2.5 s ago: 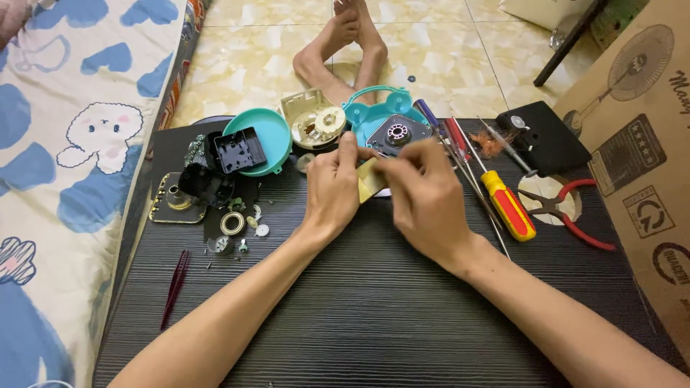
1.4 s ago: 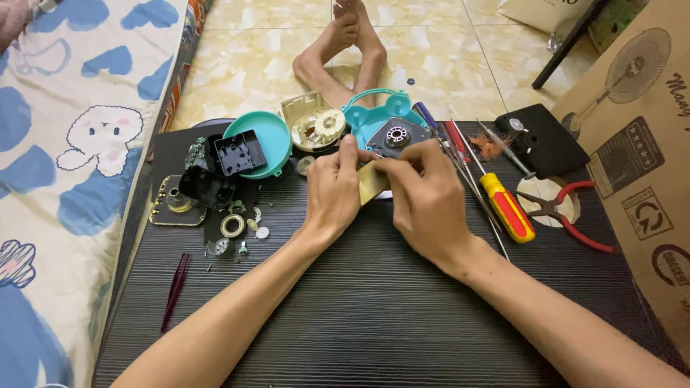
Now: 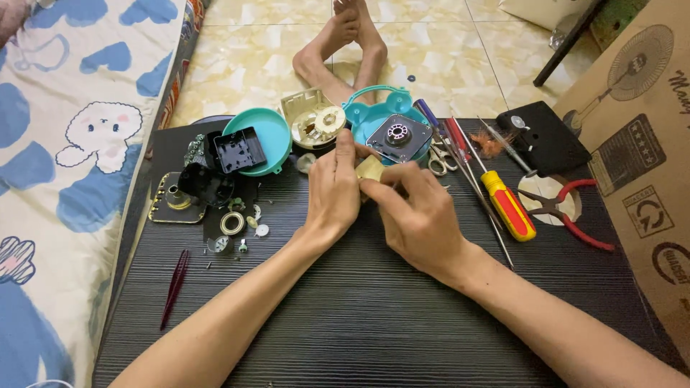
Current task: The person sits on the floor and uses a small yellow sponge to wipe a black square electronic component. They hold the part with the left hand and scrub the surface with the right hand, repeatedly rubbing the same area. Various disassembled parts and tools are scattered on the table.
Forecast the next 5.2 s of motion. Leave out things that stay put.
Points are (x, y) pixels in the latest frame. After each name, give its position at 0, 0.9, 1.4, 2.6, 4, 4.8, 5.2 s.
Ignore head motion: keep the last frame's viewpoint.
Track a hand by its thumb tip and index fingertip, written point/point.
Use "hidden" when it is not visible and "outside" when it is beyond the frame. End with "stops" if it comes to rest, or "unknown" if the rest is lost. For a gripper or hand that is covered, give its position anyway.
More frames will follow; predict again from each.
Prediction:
right hand: (381, 188)/(358, 185) (386, 177)/(366, 178) (392, 164)/(374, 162) (383, 176)/(363, 181) (397, 168)/(374, 168) (403, 163)/(377, 160) (400, 163)/(376, 163)

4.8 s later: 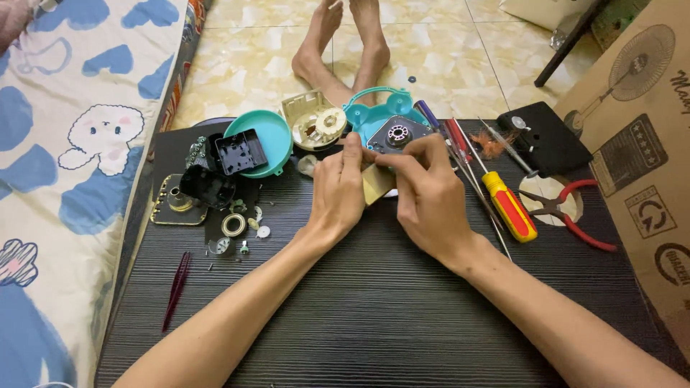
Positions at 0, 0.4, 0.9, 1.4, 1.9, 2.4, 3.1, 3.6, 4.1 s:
right hand: (403, 163)/(377, 160) (400, 163)/(376, 163) (392, 175)/(367, 176) (391, 170)/(368, 170) (402, 165)/(379, 164) (389, 180)/(362, 185) (387, 182)/(362, 186) (401, 165)/(375, 167) (390, 176)/(367, 180)

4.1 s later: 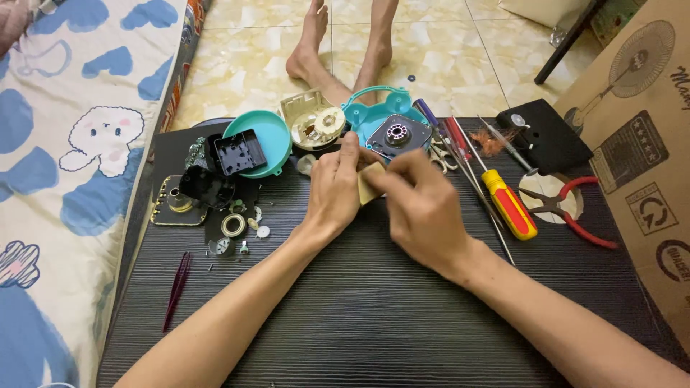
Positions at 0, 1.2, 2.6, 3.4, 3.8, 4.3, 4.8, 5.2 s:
small yellow sponge-like block: (369, 181) (374, 166) (360, 171) stops
left hand: (350, 135)/(386, 167) (375, 137)/(385, 157) (318, 119)/(368, 160) (318, 118)/(367, 160) (319, 118)/(367, 158) stops
right hand: (387, 177)/(365, 181) (395, 164)/(385, 161) (374, 205)/(365, 198) (373, 202)/(361, 197) (373, 201)/(365, 196) (375, 203)/(365, 198) (384, 176)/(371, 172) (382, 189)/(369, 184)

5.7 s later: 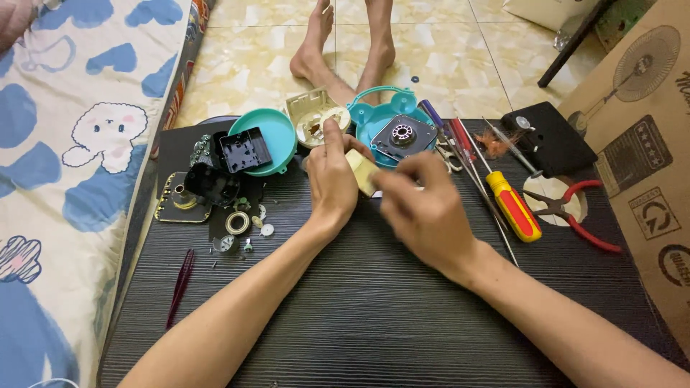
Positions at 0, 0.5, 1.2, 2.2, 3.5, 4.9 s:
left hand: (328, 120)/(374, 159) (327, 121)/(374, 161) (329, 123)/(374, 162) (329, 121)/(375, 161) (330, 121)/(376, 162) (338, 126)/(383, 171)
right hand: (387, 186)/(375, 181) (379, 201)/(367, 196) (392, 188)/(381, 181) (381, 199)/(369, 194) (389, 174)/(378, 171) (375, 190)/(363, 186)

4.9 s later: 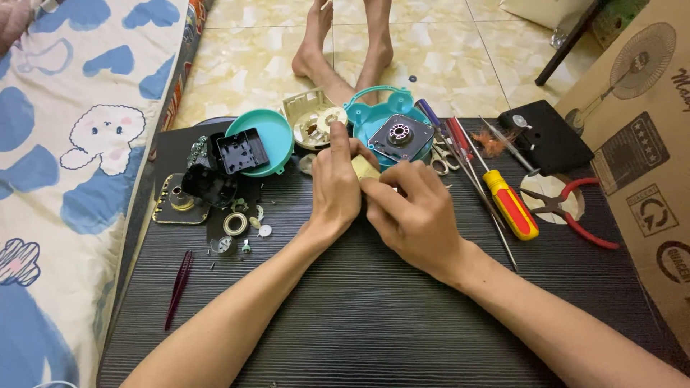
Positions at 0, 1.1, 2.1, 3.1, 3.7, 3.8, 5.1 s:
right hand: (372, 189)/(359, 186) (377, 190)/(367, 188) (387, 176)/(375, 176) (388, 176)/(377, 174) (384, 184)/(373, 181) (381, 188)/(372, 184) (374, 200)/(366, 197)

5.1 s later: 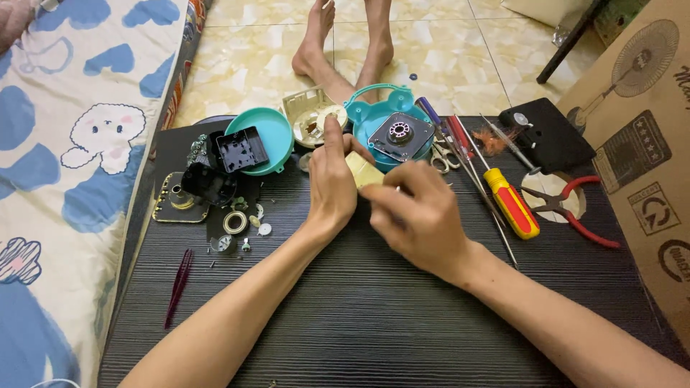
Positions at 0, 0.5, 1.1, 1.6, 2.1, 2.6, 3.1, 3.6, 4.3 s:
small yellow sponge-like block: (363, 172) (356, 156) (360, 162) stops
left hand: (327, 120)/(374, 163) (327, 123)/(349, 145) (331, 143)/(342, 159) (333, 147)/(344, 157) (336, 152)/(343, 159) stops
right hand: (374, 198)/(365, 195) (385, 166)/(373, 161) (382, 169)/(376, 161) (375, 186)/(364, 177) (383, 179)/(372, 172) (387, 173)/(378, 165) (378, 185)/(368, 178) (383, 182)/(373, 172) (387, 176)/(379, 171)

